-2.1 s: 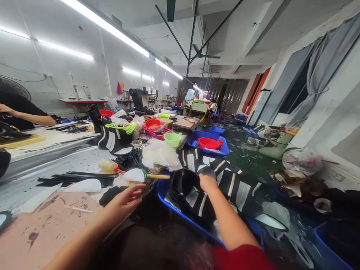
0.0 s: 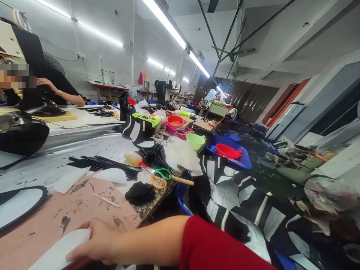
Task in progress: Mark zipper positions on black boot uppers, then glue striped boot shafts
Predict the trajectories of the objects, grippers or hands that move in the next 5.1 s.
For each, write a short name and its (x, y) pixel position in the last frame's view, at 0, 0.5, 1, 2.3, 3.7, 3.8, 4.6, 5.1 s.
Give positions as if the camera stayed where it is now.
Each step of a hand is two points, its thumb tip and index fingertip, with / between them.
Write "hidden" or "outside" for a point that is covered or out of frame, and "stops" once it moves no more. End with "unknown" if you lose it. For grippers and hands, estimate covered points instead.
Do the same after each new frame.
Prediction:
black striped boot upper: hidden (115, 262) outside outside hidden hidden outside outside
white half-round toe piece: (61, 251) (63, 262) outside outside outside outside outside outside
glue bottle with red nozzle: (134, 159) (134, 159) (134, 159) (134, 159) (134, 159) (134, 159) (134, 168) (125, 164)
right hand: outside/(70, 238) outside/(62, 264) outside/(63, 259) outside outside/(91, 265) outside (128, 170)/(134, 165) (125, 162)/(122, 164)

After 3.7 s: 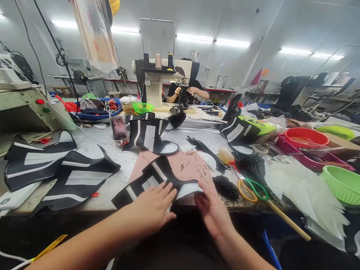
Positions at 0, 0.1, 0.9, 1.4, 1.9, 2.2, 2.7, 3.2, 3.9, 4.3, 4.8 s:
black striped boot upper: (155, 187) (154, 187) (156, 178) (156, 174) (155, 180) stops
white half-round toe piece: (188, 190) (189, 191) (169, 189) (161, 187) (155, 196) (156, 197) (156, 196) (155, 195) (157, 195) stops
glue bottle with red nozzle: (226, 157) (226, 157) (227, 153) (226, 145) (196, 151) (196, 152) (196, 150) (198, 151) (202, 162) (203, 167) (201, 180)
left hand: (174, 209)/(175, 190) (172, 201)/(172, 186) unknown
right hand: (202, 186)/(201, 182) (202, 189)/(199, 185) (221, 152)/(227, 151) (229, 142)/(223, 144) (192, 151)/(196, 149) (194, 154)/(196, 151) (193, 151)/(202, 149) (194, 151)/(203, 151) (198, 163)/(204, 162) (200, 168)/(206, 166) (198, 179)/(203, 174)

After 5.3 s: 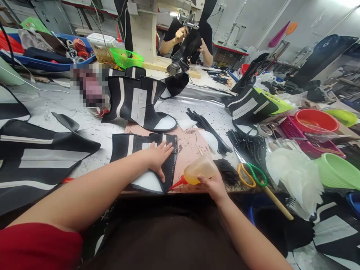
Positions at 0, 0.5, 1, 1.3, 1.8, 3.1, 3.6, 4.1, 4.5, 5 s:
black striped boot upper: (144, 162) (144, 162) (145, 163) (156, 179) (151, 164) (141, 159) (142, 158) (142, 157) stops
white half-round toe piece: (147, 182) (147, 183) (148, 175) (129, 212) (119, 133) (118, 130) (117, 129) (118, 128) stops
glue bottle with red nozzle: (198, 170) (200, 158) (245, 158) (266, 174) (258, 179) (205, 147) (206, 143) (206, 146) (207, 156) (212, 163)
right hand: (197, 172)/(203, 161) (199, 161)/(206, 152) (246, 158)/(239, 152) (277, 174)/(257, 165) (265, 182)/(245, 164) (197, 151)/(210, 148) (201, 148)/(211, 139) (204, 151)/(206, 139) (206, 159)/(208, 149) (211, 168)/(211, 158)

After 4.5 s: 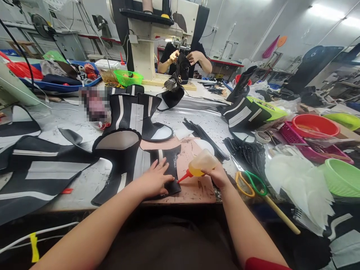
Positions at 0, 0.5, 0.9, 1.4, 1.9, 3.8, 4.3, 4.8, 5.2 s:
black striped boot upper: (137, 167) (137, 166) (137, 166) (137, 166) (132, 171) (219, 113) stops
black striped boot upper: hidden hidden hidden hidden hidden (334, 269) outside (202, 205) (186, 215)
white half-round toe piece: (117, 140) (118, 139) (118, 138) (118, 139) (113, 140) (233, 130) stops
glue bottle with red nozzle: (201, 165) (206, 172) (207, 172) (203, 162) (270, 177) (260, 163) stops
left hand: (166, 193)/(173, 180) (165, 192)/(173, 187) (166, 193)/(173, 186) (165, 193)/(172, 187) (157, 160)/(157, 165) unknown
right hand: (200, 168)/(202, 158) (205, 178)/(206, 167) (207, 180)/(209, 169) (200, 169)/(208, 155) (286, 184)/(266, 168) (344, 258)/(344, 263) outside outside/(215, 230) (214, 154)/(213, 150)

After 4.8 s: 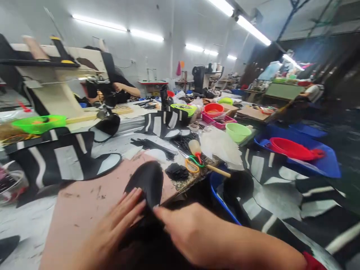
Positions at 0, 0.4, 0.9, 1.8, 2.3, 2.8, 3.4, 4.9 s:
black striped boot upper: (147, 206) (150, 227) (140, 228) (136, 232) (141, 229) (137, 235) (115, 209) (83, 235)
white half-round toe piece: (156, 155) (156, 155) (162, 148) (130, 211) (131, 209) (125, 213) hidden (94, 264)
glue bottle with red nozzle: (195, 149) (195, 149) (195, 149) (195, 149) (195, 149) (195, 149) (195, 149) (185, 147)
left hand: (128, 239)/(142, 212) (128, 221)/(138, 216) (135, 227)/(140, 208) (115, 217)/(118, 209) (113, 217)/(121, 211) (114, 237)/(122, 225) (30, 213)/(25, 209) (118, 231)/(119, 198)
right hand: (169, 235)/(154, 217) (163, 161)/(163, 158) (166, 155)/(166, 156) (141, 208)/(141, 203) (142, 203)/(140, 202) (126, 226)/(112, 221) (129, 190)/(125, 180) (188, 145)/(184, 146)

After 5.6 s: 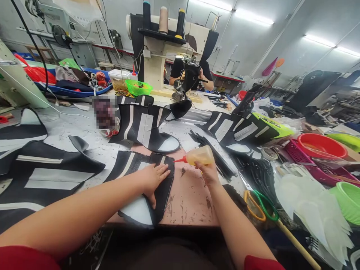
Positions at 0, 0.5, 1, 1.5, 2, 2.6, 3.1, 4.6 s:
black striped boot upper: (142, 186) (142, 186) (141, 185) (141, 184) (142, 184) (142, 185) (146, 195) (143, 169)
white half-round toe piece: (137, 211) (137, 212) (138, 211) (139, 210) (140, 210) (139, 213) (108, 232) (132, 139)
glue bottle with red nozzle: (199, 157) (198, 158) (199, 163) (199, 183) (201, 194) (215, 211) (298, 231) (219, 173)
left hand: (151, 208)/(170, 172) (152, 210)/(171, 172) (153, 209)/(171, 172) (152, 212)/(171, 172) (158, 208)/(171, 172) (157, 209)/(170, 174) (137, 204)/(142, 203) (167, 203)/(175, 172)
right hand: (195, 161)/(200, 153) (194, 160)/(200, 152) (197, 168)/(200, 160) (197, 186)/(199, 175) (198, 205)/(203, 185) (216, 221)/(216, 202) (304, 238)/(283, 212) (212, 176)/(220, 168)

